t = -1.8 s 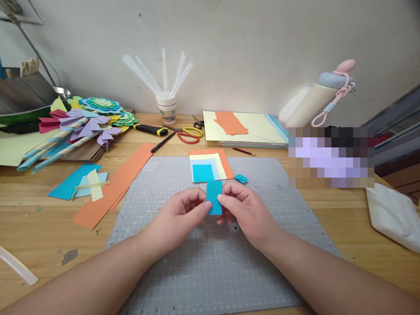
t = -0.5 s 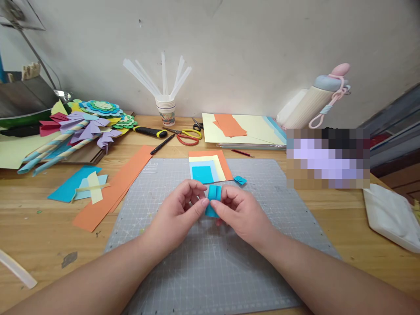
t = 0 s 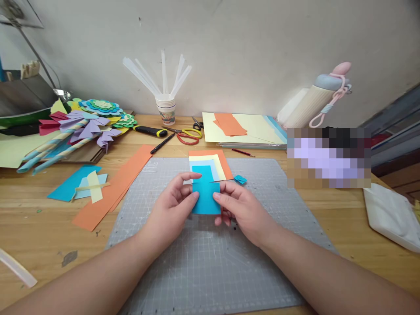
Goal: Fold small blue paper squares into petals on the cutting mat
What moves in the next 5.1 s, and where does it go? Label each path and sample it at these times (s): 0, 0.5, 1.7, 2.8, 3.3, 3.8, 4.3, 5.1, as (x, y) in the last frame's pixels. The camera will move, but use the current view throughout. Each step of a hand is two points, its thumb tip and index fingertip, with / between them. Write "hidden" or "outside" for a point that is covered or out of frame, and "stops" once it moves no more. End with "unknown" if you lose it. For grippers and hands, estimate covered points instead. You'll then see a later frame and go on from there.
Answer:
small blue paper square: (206, 197) (210, 196) (207, 207) stops
left hand: (207, 191)/(206, 178) (217, 213)/(217, 210) (208, 213)/(203, 223) (203, 221)/(208, 227) (197, 245)/(213, 218) (201, 242)/(212, 222) stops
right hand: (218, 192)/(218, 198) (220, 192)/(226, 191) (221, 209)/(227, 214) (223, 209)/(227, 212) (224, 208)/(227, 212) (225, 206)/(224, 208) (227, 230)/(219, 230) (239, 233)/(228, 231)

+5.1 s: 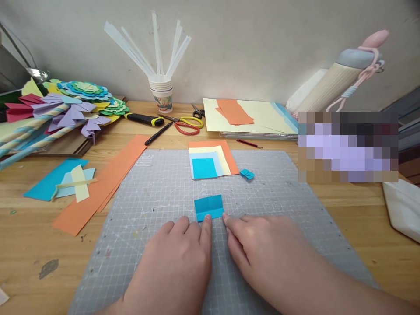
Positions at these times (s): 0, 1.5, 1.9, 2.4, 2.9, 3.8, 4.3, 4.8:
small blue paper square: (209, 207) (212, 212) (219, 208) (213, 213) (219, 213) (223, 227) (207, 192) (213, 207)
left hand: (201, 252)/(214, 225) (213, 215)/(213, 230) (216, 211)/(215, 224) (206, 208)/(211, 219) (213, 210)/(218, 211) (219, 212)/(219, 217) (211, 192)/(199, 193) (212, 230)/(219, 234)
right hand: (246, 237)/(233, 234) (223, 212)/(224, 217) (223, 209)/(223, 214) (228, 210)/(232, 219) (234, 210)/(238, 216) (225, 204)/(224, 205) (226, 201)/(220, 208) (230, 217)/(234, 228)

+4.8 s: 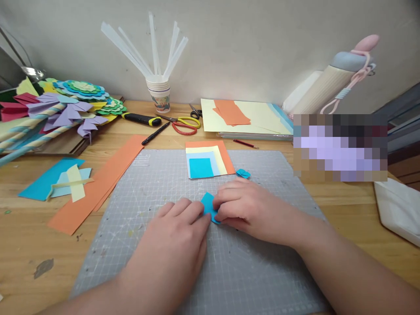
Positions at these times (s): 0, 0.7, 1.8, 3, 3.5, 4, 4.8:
small blue paper square: (209, 207) (206, 215) stops
left hand: (207, 229)/(214, 233) (190, 265)/(203, 250) (201, 263)/(213, 243) (200, 264)/(215, 243) (200, 265)/(215, 244) (196, 265)/(213, 245) (204, 264)/(215, 244)
right hand: (225, 216)/(229, 227) (221, 218)/(224, 222) (223, 213)/(224, 220) (223, 214)/(225, 220) (223, 213)/(226, 220) (223, 213)/(225, 220) (226, 237)/(223, 245)

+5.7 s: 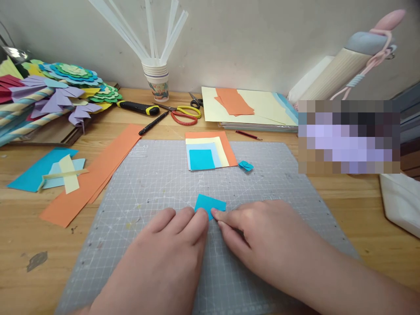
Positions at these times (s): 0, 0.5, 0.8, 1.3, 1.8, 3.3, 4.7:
small blue paper square: (209, 207) (210, 209) (209, 210) (213, 198) (214, 189) (206, 187) (204, 188)
left hand: (193, 257)/(213, 239) (209, 217)/(208, 217) (211, 220)/(211, 214) (205, 199)/(212, 211) (206, 205)/(220, 215) (217, 190)/(205, 198) (222, 196)/(211, 179)
right hand: (228, 220)/(235, 237) (227, 208)/(225, 204) (227, 206)/(229, 213) (232, 173)/(239, 199) (223, 190)/(232, 206) (219, 198)/(223, 213) (219, 203)/(234, 216)

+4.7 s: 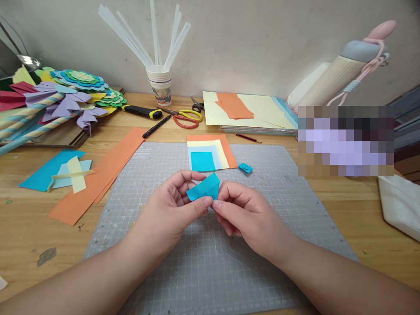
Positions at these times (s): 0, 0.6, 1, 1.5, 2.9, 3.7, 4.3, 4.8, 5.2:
small blue paper square: (205, 188) (204, 190) (203, 190) (218, 176) (206, 206) stops
left hand: (222, 195)/(212, 179) (219, 194)/(213, 202) (227, 201)/(221, 206) (215, 190)/(206, 202) (201, 208)/(200, 220) (204, 209)/(202, 215) (205, 205)/(200, 212) (205, 203)/(200, 211) (202, 201)/(208, 206)
right hand: (219, 202)/(233, 215) (220, 199)/(227, 210) (221, 197)/(227, 211) (236, 184)/(243, 198) (217, 213)/(222, 217) (217, 205)/(218, 213) (216, 205)/(220, 213) stops

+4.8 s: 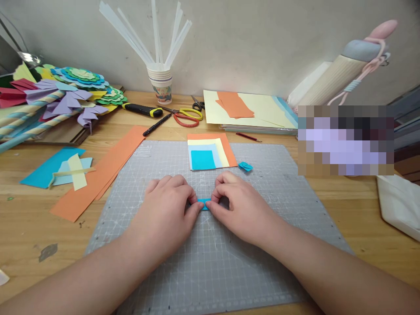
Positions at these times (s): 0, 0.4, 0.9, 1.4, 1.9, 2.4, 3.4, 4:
left hand: (206, 200)/(200, 208) (202, 199)/(209, 204) (207, 207)/(204, 207) (204, 206)/(203, 210) (203, 204)/(198, 212) (203, 202)/(197, 211) (193, 202)/(210, 206) (182, 200)/(207, 205)
right hand: (217, 201)/(223, 208) (219, 201)/(222, 209) (217, 210)/(218, 210) (218, 207)/(217, 211) (219, 205)/(223, 211) (218, 203)/(224, 210) (219, 201)/(222, 210) (211, 218)/(209, 221)

